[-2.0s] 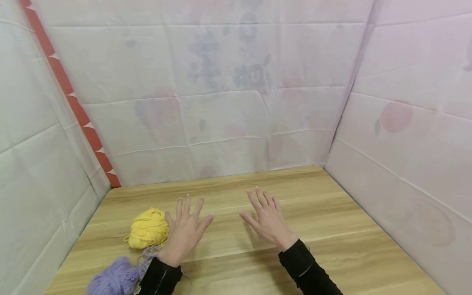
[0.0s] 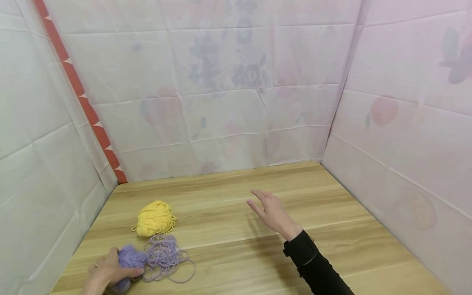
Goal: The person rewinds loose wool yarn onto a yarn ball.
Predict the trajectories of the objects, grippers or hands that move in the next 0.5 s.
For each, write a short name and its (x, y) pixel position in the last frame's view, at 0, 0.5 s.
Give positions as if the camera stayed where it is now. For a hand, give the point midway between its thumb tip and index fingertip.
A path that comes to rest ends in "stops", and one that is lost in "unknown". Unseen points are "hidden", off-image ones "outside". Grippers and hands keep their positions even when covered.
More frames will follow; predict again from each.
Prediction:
purple yarn ball: (126, 265) (152, 237)
left hand: (131, 266) (156, 235)

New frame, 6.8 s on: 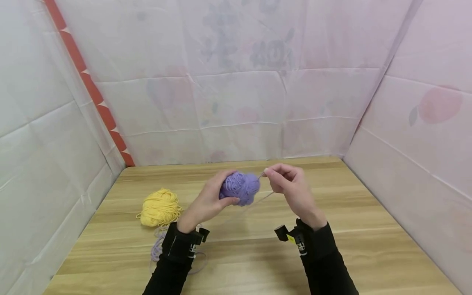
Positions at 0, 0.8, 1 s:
purple yarn ball: (240, 188) (234, 178) (222, 168)
left hand: (245, 188) (232, 179) (220, 170)
right hand: (273, 175) (255, 186) (251, 187)

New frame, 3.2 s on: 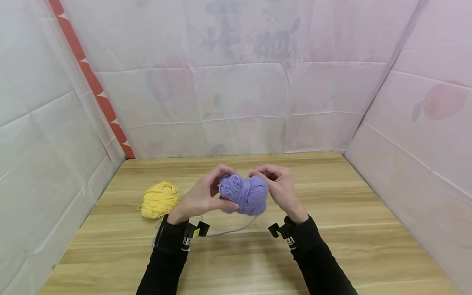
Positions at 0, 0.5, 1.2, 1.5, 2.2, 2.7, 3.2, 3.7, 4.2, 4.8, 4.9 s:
purple yarn ball: (244, 194) (237, 178) (221, 162) (224, 164) (239, 182) (243, 194) (244, 198) (239, 191) (231, 176) (214, 159) (211, 159)
left hand: (244, 194) (234, 178) (221, 162) (227, 166) (243, 186) (246, 195) (244, 197) (239, 191) (228, 178) (209, 163) (207, 162)
right hand: (259, 176) (258, 182) (247, 187) (249, 188) (264, 182) (264, 180) (261, 180) (251, 186) (257, 189) (249, 189) (249, 189)

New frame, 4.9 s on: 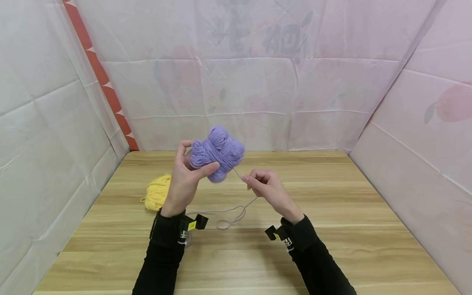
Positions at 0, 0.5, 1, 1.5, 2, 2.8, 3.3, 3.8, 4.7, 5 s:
purple yarn ball: (218, 153) (219, 155) (234, 167) (244, 185) (247, 195) (238, 172) (223, 156) (220, 156) (245, 185) (252, 196)
left hand: (213, 157) (219, 159) (237, 173) (248, 189) (248, 196) (233, 171) (219, 157) (222, 159) (250, 189) (254, 198)
right hand: (254, 186) (256, 184) (263, 184) (264, 182) (265, 179) (260, 182) (252, 185) (253, 189) (274, 176) (272, 175)

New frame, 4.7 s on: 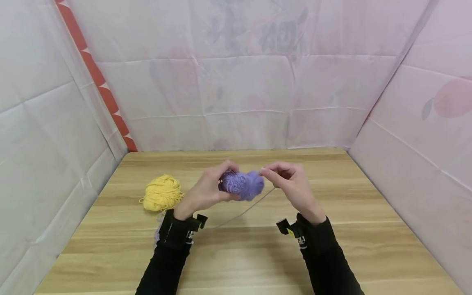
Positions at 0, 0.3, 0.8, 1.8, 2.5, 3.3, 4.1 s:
purple yarn ball: (242, 184) (248, 196) (245, 186) (222, 154) (219, 154) (241, 179) (243, 194)
left hand: (246, 188) (251, 197) (243, 186) (218, 157) (218, 156) (244, 183) (242, 191)
right hand: (270, 175) (269, 174) (260, 176) (251, 183) (260, 183) (266, 177) (261, 178)

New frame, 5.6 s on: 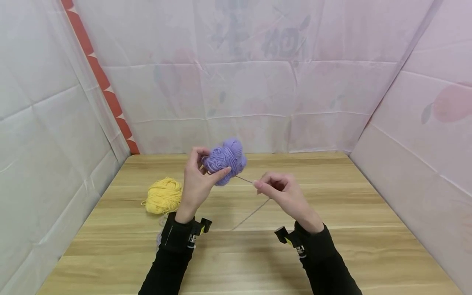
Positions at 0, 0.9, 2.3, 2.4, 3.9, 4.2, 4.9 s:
purple yarn ball: (226, 161) (244, 185) (242, 181) (240, 176) (239, 179) (246, 191) (246, 195)
left hand: (226, 162) (248, 187) (236, 177) (234, 172) (241, 179) (249, 190) (245, 190)
right hand: (265, 190) (277, 178) (260, 188) (263, 191) (273, 185) (272, 183) (266, 180)

